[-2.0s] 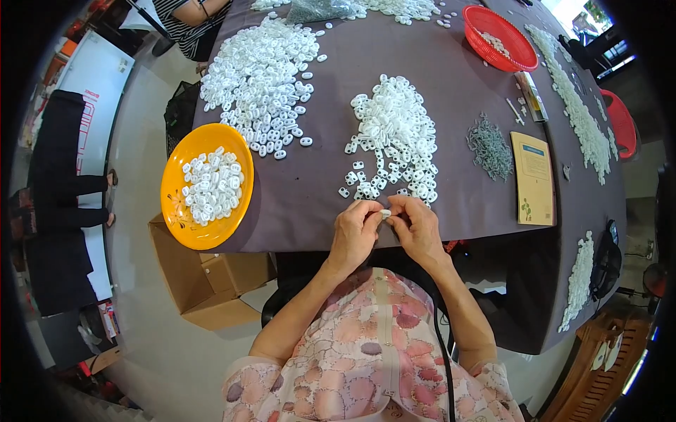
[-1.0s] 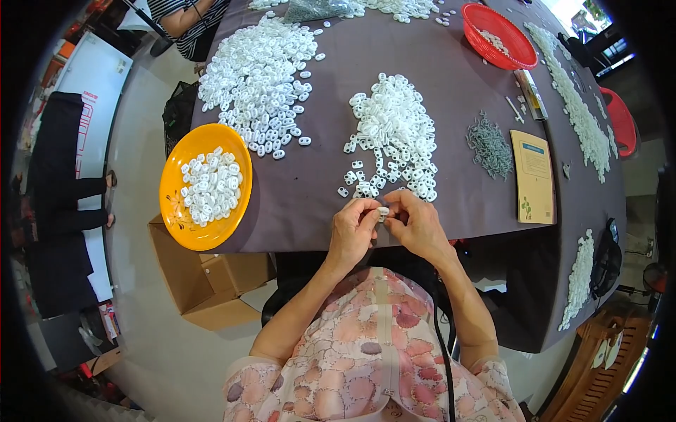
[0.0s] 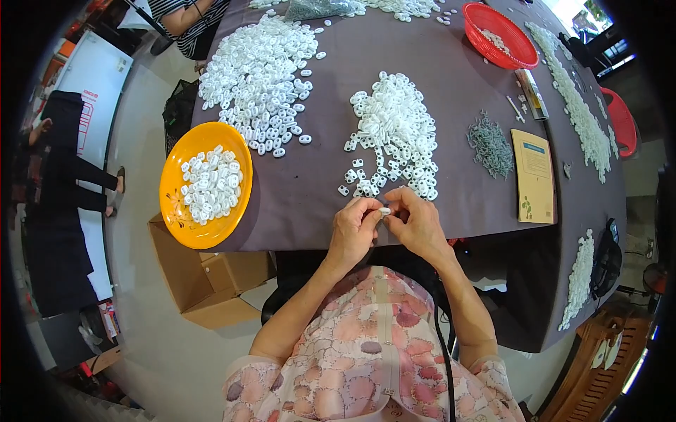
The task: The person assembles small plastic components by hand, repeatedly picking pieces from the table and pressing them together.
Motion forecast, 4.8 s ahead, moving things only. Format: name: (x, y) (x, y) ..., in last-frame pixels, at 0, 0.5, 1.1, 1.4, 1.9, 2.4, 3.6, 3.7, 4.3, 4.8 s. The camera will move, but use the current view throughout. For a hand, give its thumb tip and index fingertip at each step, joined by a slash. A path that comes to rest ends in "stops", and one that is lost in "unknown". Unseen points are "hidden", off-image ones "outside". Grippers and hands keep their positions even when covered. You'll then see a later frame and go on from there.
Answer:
left hand: (381, 211)/(382, 210) (377, 217)/(379, 210) (372, 221)/(379, 214) (369, 223)/(379, 215) (371, 225)/(378, 217) (373, 216)/(375, 215) (247, 184)/(246, 189) (309, 229)/(314, 234) unknown
right hand: (390, 216)/(391, 200) (390, 218)/(390, 209) (389, 220)/(389, 214) (390, 223)/(390, 217) (389, 223)/(387, 216) (382, 224)/(384, 208) (474, 161)/(477, 162) (474, 161)/(478, 162) (473, 169)/(475, 170) (475, 170)/(477, 169)

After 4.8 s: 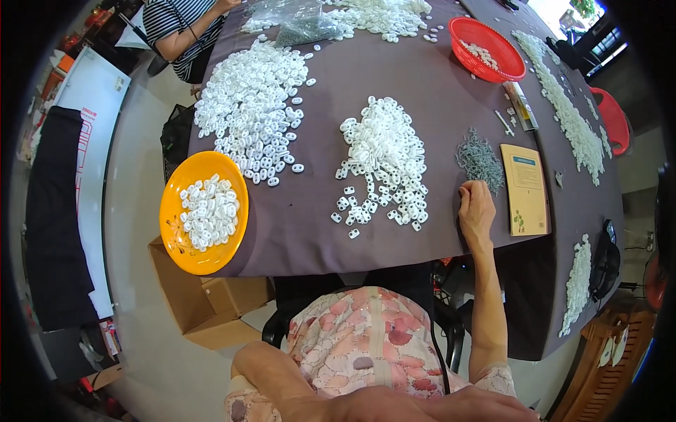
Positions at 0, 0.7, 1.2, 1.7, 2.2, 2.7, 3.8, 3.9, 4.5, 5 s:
white plastic buckle base: (354, 233) (352, 233) (352, 233) (363, 240) (368, 237) (371, 241) (373, 244) (373, 245) (355, 235) (357, 235)
small metal spring: hidden hidden hidden hidden (372, 237) (373, 241) (374, 244) (374, 245) (355, 233) (356, 234)
left hand: outside (359, 237)/(354, 240) (348, 234)/(345, 231) (362, 243)/(362, 238) (366, 239)/(367, 233) (368, 240)/(371, 236) (369, 250)/(372, 245) (369, 247)/(371, 243) (350, 233)/(350, 233) (351, 233)/(352, 232)
right hand: (464, 188)/(466, 188) (458, 201)/(459, 194) (456, 205)/(453, 198) (414, 229)/(408, 223) (376, 240)/(374, 237) (382, 240)/(377, 235) (385, 247)/(378, 239) (381, 245)/(378, 236) (391, 192)/(390, 188) (367, 170)/(363, 162)

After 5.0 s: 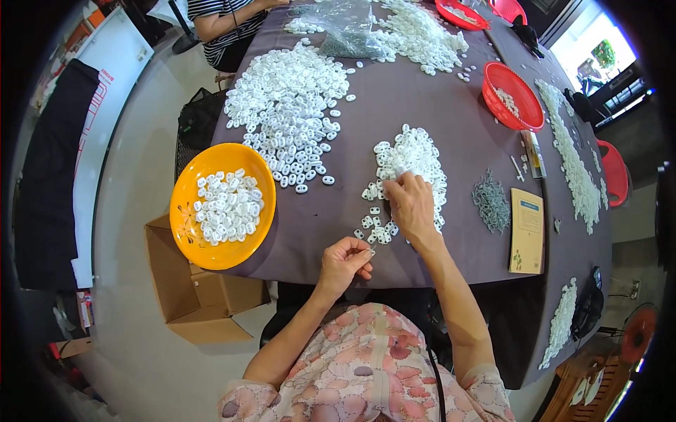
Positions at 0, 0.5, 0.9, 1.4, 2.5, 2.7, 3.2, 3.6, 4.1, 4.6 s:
white plastic buckle cover: hidden hidden (382, 216) (396, 223) (389, 239) (389, 240) (387, 240) (384, 244) (386, 249) hidden
left hand: (369, 250)/(369, 250) (369, 249)/(369, 248) (368, 249)/(369, 248) (373, 246)/(373, 245) (380, 245)/(380, 244) (380, 247)/(380, 245) (380, 248)/(380, 247) (380, 247)/(380, 247) (379, 252)/(381, 249) (382, 259)/(383, 254)
right hand: (393, 193)/(391, 185) (400, 216)/(398, 204) (386, 220)/(385, 213) (398, 232)/(396, 219) (394, 242)/(386, 231) (394, 243)/(386, 231) (392, 244)/(384, 233) (390, 245)/(384, 240) (388, 253)/(384, 244) (396, 263)/(390, 254)

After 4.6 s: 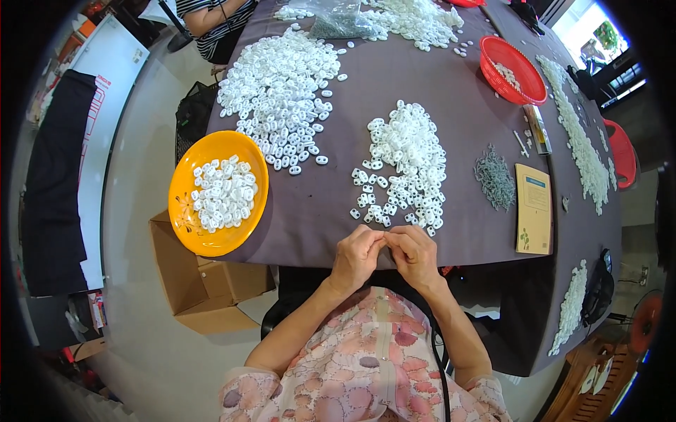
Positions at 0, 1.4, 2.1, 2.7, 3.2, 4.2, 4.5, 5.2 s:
white plastic buckle base: (355, 213) (355, 213) (355, 213) (354, 214) (360, 224) (382, 234) stops
left hand: (381, 239)/(382, 234) (354, 234)/(353, 233) (231, 200)/(230, 204) (352, 213)/(351, 204) (359, 226)/(354, 225) (381, 235)/(383, 230) stops
right hand: (396, 243)/(389, 234) (472, 185)/(472, 181) (470, 175)/(473, 178) (449, 213)/(447, 218) (387, 232)/(387, 230) (393, 233)/(387, 230) stops

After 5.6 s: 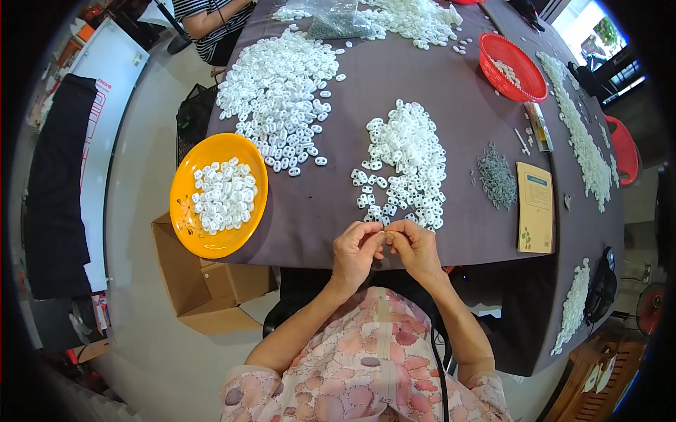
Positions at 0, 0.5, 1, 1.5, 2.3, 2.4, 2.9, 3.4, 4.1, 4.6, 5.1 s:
white plastic buckle base: (383, 232) (366, 228) (371, 228) (372, 227) (374, 228) (375, 228) (375, 226) (374, 228) (378, 230) hidden hidden
small metal spring: (384, 232) (367, 227) hidden hidden hidden hidden hidden hidden hidden hidden hidden
left hand: (381, 234)/(382, 230) (363, 228)/(364, 225) (365, 225)/(367, 225) (368, 226)/(369, 227) (370, 228)/(370, 230) (370, 228)/(369, 231) (371, 229)/(370, 229) (371, 229)/(372, 229) (375, 232)/(377, 230) (377, 239)/(379, 233) (374, 241)/(376, 238)
right hand: (391, 233)/(387, 232) (385, 182)/(388, 176) (382, 221)/(377, 215) (379, 221)/(374, 214) (380, 222)/(375, 216) (380, 223)/(375, 217) (380, 223)/(375, 217) (379, 227)/(376, 221) (384, 233)/(382, 228) (390, 242)/(383, 235) (390, 246)/(382, 239)

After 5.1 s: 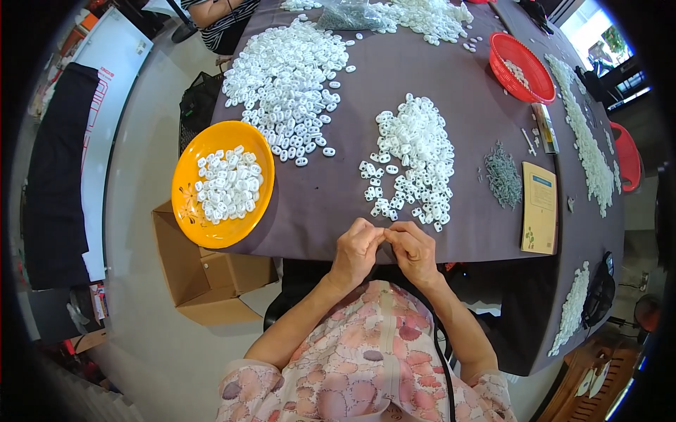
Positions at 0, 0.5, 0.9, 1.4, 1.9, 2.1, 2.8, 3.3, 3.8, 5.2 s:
white plastic buckle base: hidden hidden hidden hidden hidden hidden (366, 167) (369, 199) hidden (434, 224)
small metal spring: hidden hidden hidden hidden hidden hidden hidden (465, 194) (466, 194) (436, 224)
left hand: (380, 235)/(381, 232) (379, 235)/(380, 233) (379, 223)/(380, 230) (370, 232)/(370, 233) (246, 185)/(244, 181) (266, 186)/(261, 175) (361, 169)/(360, 164) (369, 200)/(366, 196) unknown
right hand: (396, 240)/(388, 232) (395, 241)/(388, 235) (385, 239)/(387, 225) (414, 227)/(412, 217) (478, 177)/(481, 177) (480, 177)/(483, 178) (480, 193)/(481, 188) (468, 197)/(467, 190) (471, 196)/(471, 192) (442, 224)/(437, 220)

